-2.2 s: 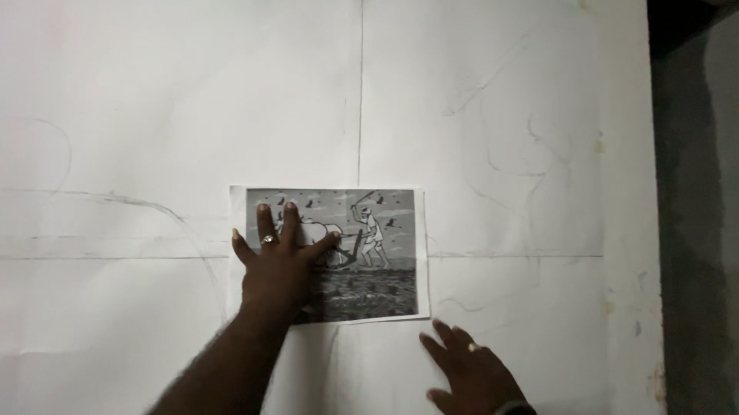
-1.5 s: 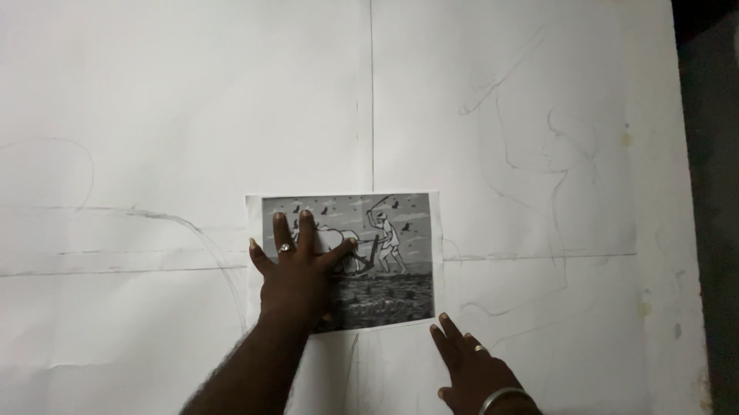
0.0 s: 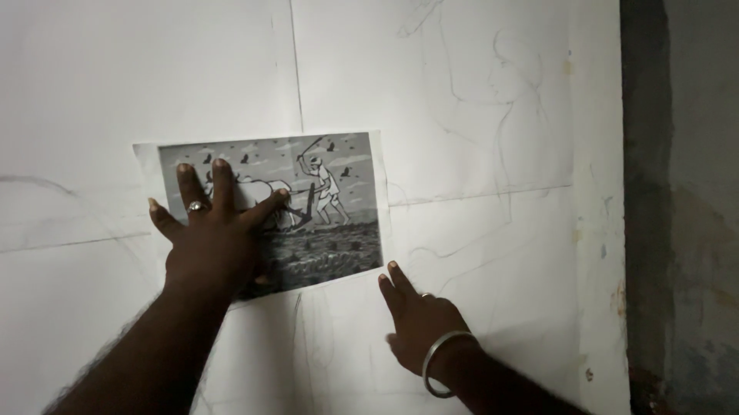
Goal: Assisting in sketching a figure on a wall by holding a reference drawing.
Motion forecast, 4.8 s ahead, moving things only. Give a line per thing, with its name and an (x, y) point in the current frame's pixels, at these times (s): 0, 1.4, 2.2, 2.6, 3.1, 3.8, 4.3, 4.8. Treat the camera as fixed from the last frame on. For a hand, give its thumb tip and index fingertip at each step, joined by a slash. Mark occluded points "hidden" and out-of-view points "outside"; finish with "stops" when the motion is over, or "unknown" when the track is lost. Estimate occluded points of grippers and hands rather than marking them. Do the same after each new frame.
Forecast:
left hand: (261, 275)/(285, 194) (254, 273)/(284, 195) (258, 270)/(284, 193) (253, 265)/(285, 194) (258, 271)/(284, 193) (258, 277)/(282, 190) (260, 277)/(282, 191) (219, 303)/(218, 205)
right hand: (393, 336)/(387, 278) (368, 290)/(358, 224) stops

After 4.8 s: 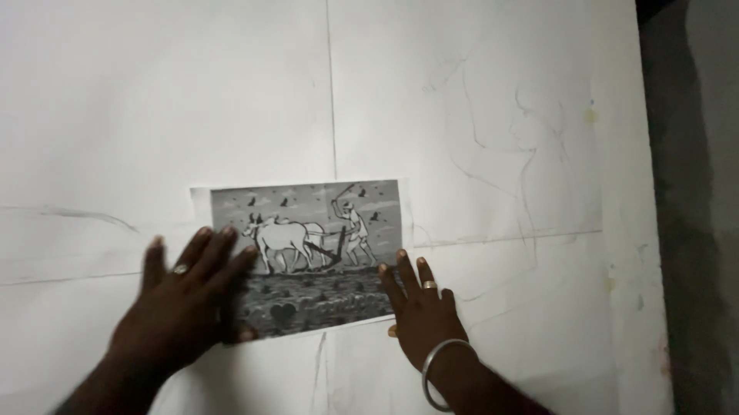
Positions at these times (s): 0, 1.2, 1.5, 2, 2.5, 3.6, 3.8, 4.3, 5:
left hand: (252, 339)/(258, 245) (230, 355)/(220, 260) (231, 352)/(220, 257) (233, 351)/(222, 255) (235, 347)/(220, 255) (230, 352)/(218, 259) (229, 352)/(219, 259) (231, 352)/(221, 258) (236, 345)/(223, 256)

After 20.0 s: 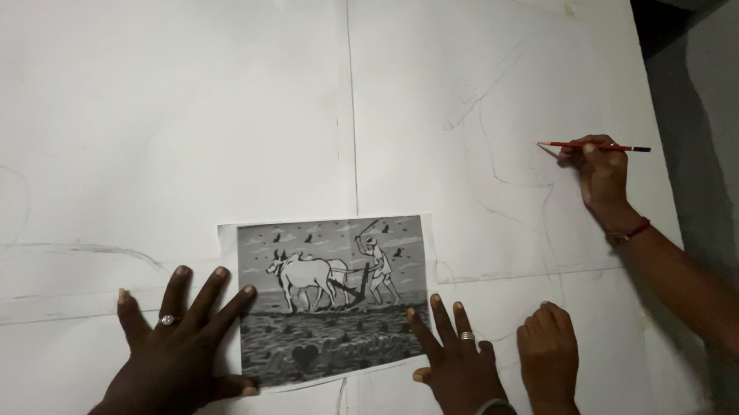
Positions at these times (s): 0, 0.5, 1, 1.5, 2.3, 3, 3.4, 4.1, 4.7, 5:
right hand: (415, 382)/(411, 312) (414, 382)/(411, 312) (414, 383)/(411, 313) (415, 385)/(412, 315) (442, 285)/(415, 275) (400, 334)/(405, 251) stops

